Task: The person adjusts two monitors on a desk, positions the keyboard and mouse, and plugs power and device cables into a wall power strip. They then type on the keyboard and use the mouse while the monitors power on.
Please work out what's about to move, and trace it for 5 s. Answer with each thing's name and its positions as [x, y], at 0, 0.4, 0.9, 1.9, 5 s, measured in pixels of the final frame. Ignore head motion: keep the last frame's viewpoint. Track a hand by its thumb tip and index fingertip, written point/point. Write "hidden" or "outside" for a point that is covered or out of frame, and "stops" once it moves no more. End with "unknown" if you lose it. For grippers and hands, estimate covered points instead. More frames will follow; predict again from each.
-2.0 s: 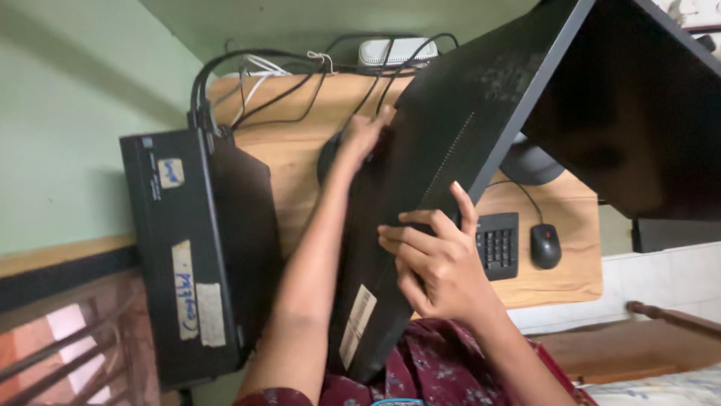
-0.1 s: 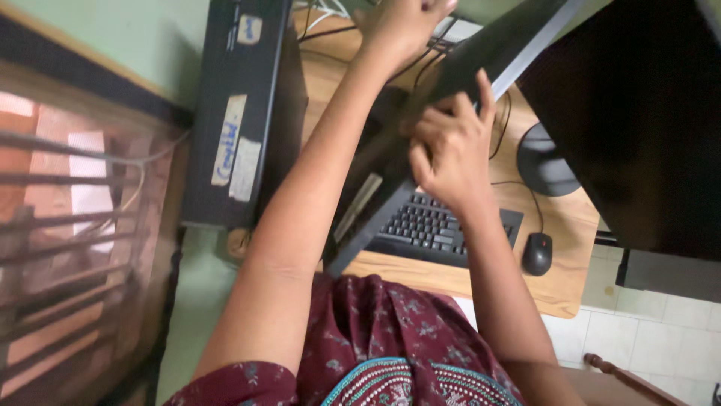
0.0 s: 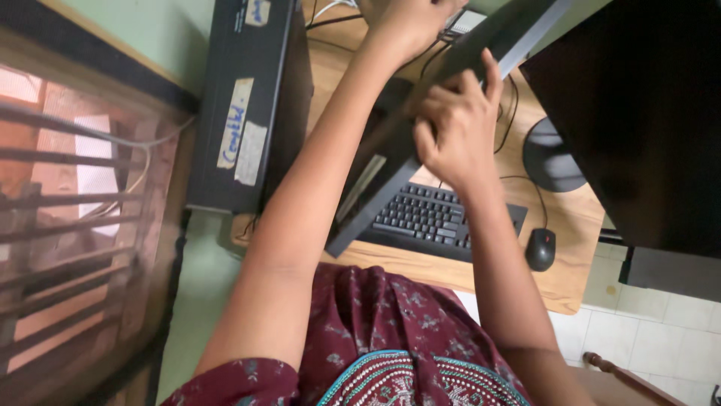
black flat monitor on round stand: [439, 113] [425, 143] [469, 150] [407, 105] [495, 57]
left hand: outside/[441, 5] [451, 112]/[429, 99] [433, 172]/[436, 123] [389, 125]/[407, 84] unknown
right hand: [421, 121]/[415, 114] [433, 104]/[428, 97] [488, 104]/[505, 86] [392, 128]/[380, 125] [618, 240]/[593, 234]

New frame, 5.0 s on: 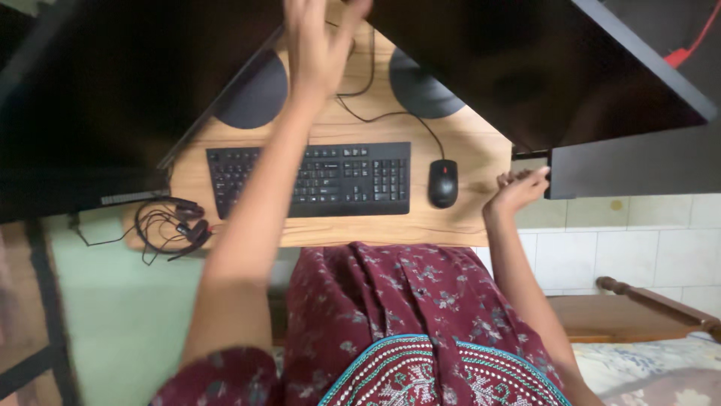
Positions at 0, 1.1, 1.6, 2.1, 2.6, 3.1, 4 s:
right hand: [543, 167]/[524, 167] [381, 89]/[402, 79] [422, 66]/[420, 75] [395, 64]/[397, 61] [398, 59]/[403, 59] [424, 61]/[421, 62] [354, 37]/[355, 31]

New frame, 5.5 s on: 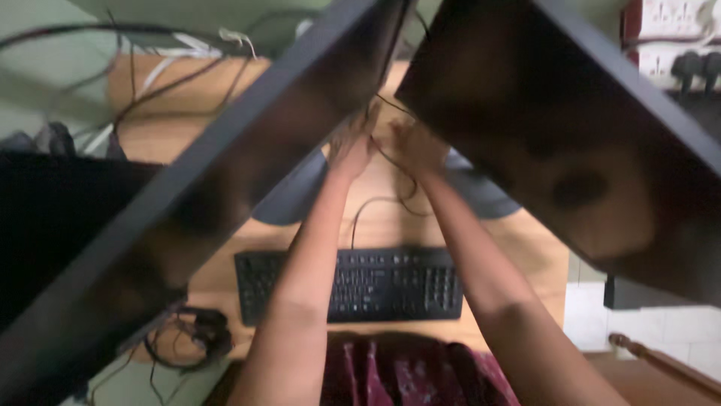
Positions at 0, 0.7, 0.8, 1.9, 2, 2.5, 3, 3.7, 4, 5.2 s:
black wired keyboard: [349, 284] [349, 284] [349, 284] [349, 284] [349, 284] [349, 284] [341, 304] [346, 301] [335, 298] [335, 298]
black wired mouse with red wheel: [508, 276] [508, 276] [508, 276] hidden hidden hidden [448, 275] [451, 278] [446, 278] [453, 238]
left hand: [381, 142]/[373, 101] [395, 148]/[390, 125] [398, 144]/[397, 125] [348, 134]/[328, 105] [350, 136]/[332, 106] [349, 143]/[346, 122] [240, 237]/[198, 222] [236, 238]/[198, 221] [327, 210]/[333, 195] [278, 147]/[266, 138]
right hand: [401, 121]/[422, 111] [381, 194]/[391, 179] [382, 195]/[387, 184] [406, 120]/[406, 122] [410, 119]/[409, 116] [389, 163]/[388, 128] [408, 245]/[417, 230] [414, 241]/[426, 222] [409, 256]/[422, 225] [420, 237]/[427, 211]

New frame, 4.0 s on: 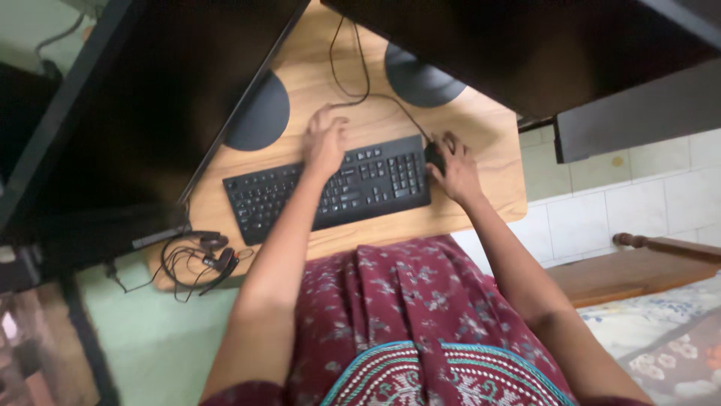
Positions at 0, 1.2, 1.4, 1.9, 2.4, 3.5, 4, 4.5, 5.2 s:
black wired mouse with red wheel: [437, 158] [448, 128] [448, 125] [426, 130] [433, 86] [448, 109] [455, 130] [382, 113] outside
left hand: [341, 137]/[344, 122] [297, 97]/[287, 92] [302, 88]/[296, 87] [348, 61]/[345, 56] outside [345, 48]/[329, 30] [343, 6]/[344, 14] outside outside
right hand: [429, 167]/[435, 132] [438, 146]/[441, 117] [439, 145]/[440, 114] [425, 151]/[411, 120] [434, 88]/[403, 52] [456, 130]/[425, 93] [460, 147]/[436, 113] [393, 132]/[371, 101] outside

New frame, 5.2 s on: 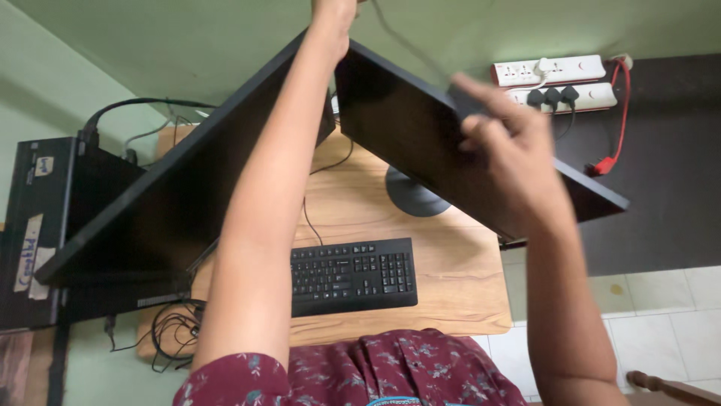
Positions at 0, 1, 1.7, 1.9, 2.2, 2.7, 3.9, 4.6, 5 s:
black wired keyboard: [319, 280] [319, 280] [319, 280] [319, 280] [319, 280] [274, 291] [278, 259] [246, 270] [246, 270]
black wired mouse with red wheel: [473, 109] [519, 159] [493, 233] [475, 258] [427, 290] [394, 303] [356, 270] stops
left hand: outside [381, 114]/[381, 112] unknown
right hand: [474, 130]/[461, 88] [485, 178]/[483, 158] [448, 253]/[456, 232] [432, 276]/[440, 254] [401, 295]/[409, 272] [387, 293]/[398, 274] [422, 199]/[432, 190] [384, 209]/[386, 209] [359, 222]/[366, 220]

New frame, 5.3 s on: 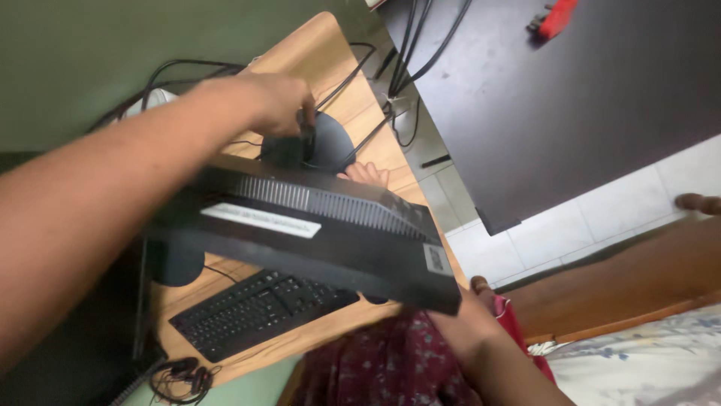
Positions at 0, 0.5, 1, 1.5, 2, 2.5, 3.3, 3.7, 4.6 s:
black Lenovo monitor on round stand: [299, 231] [284, 265] [284, 269] [290, 267] [384, 87] stops
black wired keyboard: [261, 310] [261, 310] [261, 310] [261, 310] [261, 310] [261, 310] [271, 277] [295, 273] [322, 257]
left hand: [294, 138]/[307, 125] [303, 174]/[310, 168] [298, 121]/[306, 112] [308, 128]/[307, 116] [261, 73]/[255, 49] [196, 210]/[195, 214] [233, 235]/[220, 233] [198, 289]/[193, 293] [180, 320]/[192, 296]
right hand: [339, 181]/[347, 177] [345, 170]/[352, 173] [349, 169]/[350, 174] [360, 164]/[357, 160] [354, 154]/[357, 152] [354, 168]/[367, 146] [338, 215]/[350, 185] [365, 198]/[374, 192] [245, 221]/[238, 198]

